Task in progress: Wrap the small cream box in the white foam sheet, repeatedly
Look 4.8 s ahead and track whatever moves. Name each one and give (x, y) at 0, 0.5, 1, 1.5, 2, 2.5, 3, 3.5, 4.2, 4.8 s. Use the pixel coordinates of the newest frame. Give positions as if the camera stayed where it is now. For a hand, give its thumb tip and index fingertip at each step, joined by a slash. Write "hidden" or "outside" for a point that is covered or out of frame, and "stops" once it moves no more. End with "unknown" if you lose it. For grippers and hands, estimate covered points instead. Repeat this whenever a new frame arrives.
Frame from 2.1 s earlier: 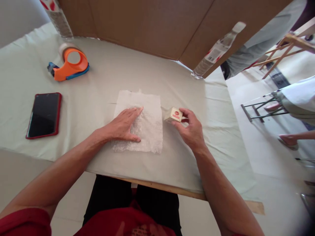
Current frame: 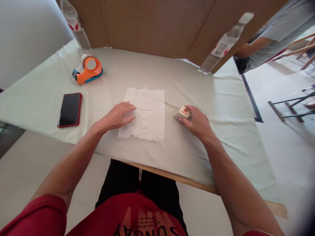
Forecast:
small cream box with red logo: (183, 113) (144, 114) (144, 115) (144, 114) (144, 114) (144, 114) (144, 114) (144, 114) (147, 118) (146, 119)
white foam sheet: (143, 115) (143, 115) (143, 115) (143, 115) (143, 115) (143, 115) (145, 112) (147, 102) stops
left hand: (133, 116)/(137, 109) (132, 114)/(137, 105) (132, 115)/(139, 106) (132, 115)/(139, 106) (127, 106)/(132, 101) (131, 133)/(138, 131) (137, 127)/(139, 129) (141, 113)/(142, 113) (147, 113)/(144, 115) (148, 113)/(145, 115)
right hand: (179, 116)/(183, 107) (144, 120)/(144, 106) (146, 121)/(144, 106) (147, 122)/(145, 106) (146, 122)/(146, 105) (146, 120)/(145, 107) (147, 118)/(145, 108) (153, 118)/(152, 104) (153, 114)/(158, 116) (153, 115)/(149, 115)

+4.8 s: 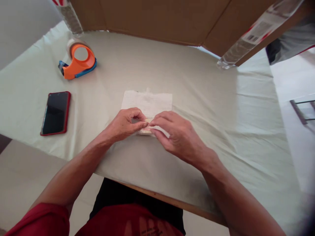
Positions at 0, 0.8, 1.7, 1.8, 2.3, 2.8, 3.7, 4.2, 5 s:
small cream box with red logo: (147, 127) hidden (138, 125) (140, 124) (148, 125) (151, 128) hidden hidden hidden
white foam sheet: (147, 111) (146, 110) (149, 108) (149, 108) (156, 115) (156, 117) (156, 112) (151, 110) (151, 114)
left hand: (149, 123)/(145, 124) (122, 123)/(117, 114) (136, 122)/(134, 119) (138, 122)/(135, 119) (143, 127)/(146, 123) (146, 128)/(148, 123) (149, 128)/(151, 126) (149, 129)/(148, 117) (147, 130)/(156, 124)
right hand: (154, 128)/(149, 127) (145, 129)/(144, 127) (143, 129)/(141, 123) (143, 129)/(142, 117) (166, 123)/(166, 106) (166, 126)/(177, 113) (155, 121)/(165, 103) (154, 137)/(153, 116) (155, 117)/(150, 117)

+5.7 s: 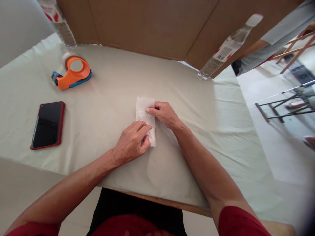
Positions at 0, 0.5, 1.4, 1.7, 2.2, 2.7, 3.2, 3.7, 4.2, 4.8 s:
white foam sheet: (146, 119) (146, 126) (145, 130) (144, 128) (144, 127) (143, 128) (143, 130) (143, 129) (144, 133) (143, 135)
left hand: (145, 135)/(152, 128) (143, 132)/(136, 113) (144, 131)/(142, 126) (143, 130)/(140, 116) (146, 133)/(139, 116) (146, 135)/(138, 109) (147, 133)/(140, 110) (146, 133)/(142, 112) (147, 134)/(145, 115) (146, 132)/(145, 119)
right hand: (146, 109)/(147, 112) (148, 123)/(146, 127) (148, 127)/(148, 130) (147, 122)/(148, 128) (147, 125)/(148, 112) (149, 127)/(147, 114) (149, 128)/(148, 116) (148, 125)/(147, 116) (146, 124)/(144, 130) (146, 130)/(143, 129)

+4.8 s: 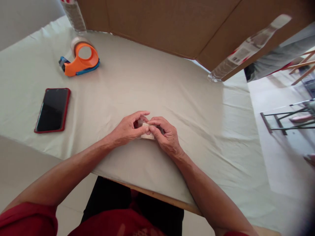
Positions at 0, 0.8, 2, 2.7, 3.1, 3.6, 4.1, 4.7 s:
small cream box with red logo: (147, 131) (145, 129) (147, 129) (146, 129) (148, 128) (149, 132) (150, 136) (145, 147)
left hand: (150, 128)/(150, 115) (146, 125)/(148, 113) (138, 119)/(141, 108) (137, 118)/(140, 116) (146, 134)/(146, 111) (144, 138)/(153, 111) (148, 142)/(155, 111) (148, 124)/(146, 125)
right hand: (151, 126)/(148, 125) (149, 130)/(144, 126) (166, 120)/(164, 120) (151, 130)/(147, 125) (149, 130)/(151, 117) (150, 128)/(152, 126) (164, 116)/(161, 120) (164, 92)/(163, 102)

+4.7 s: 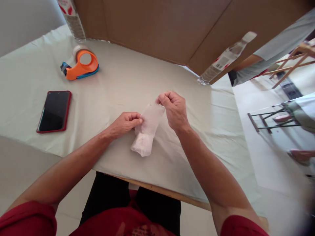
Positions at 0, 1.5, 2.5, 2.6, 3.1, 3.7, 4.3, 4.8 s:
small cream box with red logo: (143, 142) (147, 130) (147, 130) (147, 130) (168, 125) (188, 131) stops
white foam sheet: (147, 130) (148, 120) (145, 127) stops
left hand: (146, 121)/(144, 123) (135, 116)/(134, 117) (138, 130)/(139, 122) (135, 138)/(136, 127) (145, 151)/(145, 119) (145, 152)/(143, 121) (145, 152)/(148, 121) (144, 129)/(145, 116)
right hand: (159, 93)/(158, 102) (157, 112)/(157, 114) (158, 152)/(155, 152) (160, 149)/(157, 150) (161, 130)/(165, 117) (197, 138)/(197, 127) (187, 161)/(178, 154) (155, 124)/(152, 117)

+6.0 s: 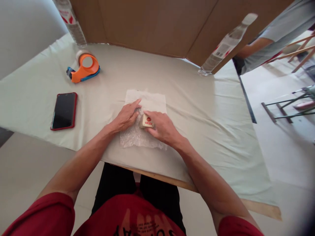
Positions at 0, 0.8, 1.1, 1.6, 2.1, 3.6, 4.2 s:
white foam sheet: (144, 119) (144, 119) (144, 119) (144, 119) (144, 119) (148, 111) (150, 115)
left hand: (137, 113)/(142, 99) (136, 115)/(143, 108) (135, 115)/(143, 109) (133, 115)/(143, 110) (133, 114)/(142, 108) (144, 119)/(137, 123) (144, 120)/(140, 122)
right hand: (147, 127)/(144, 112) (149, 128)/(144, 115) (149, 128)/(144, 115) (148, 128)/(145, 111) (150, 148)/(147, 138) (147, 117)/(150, 120) (156, 113)/(156, 115)

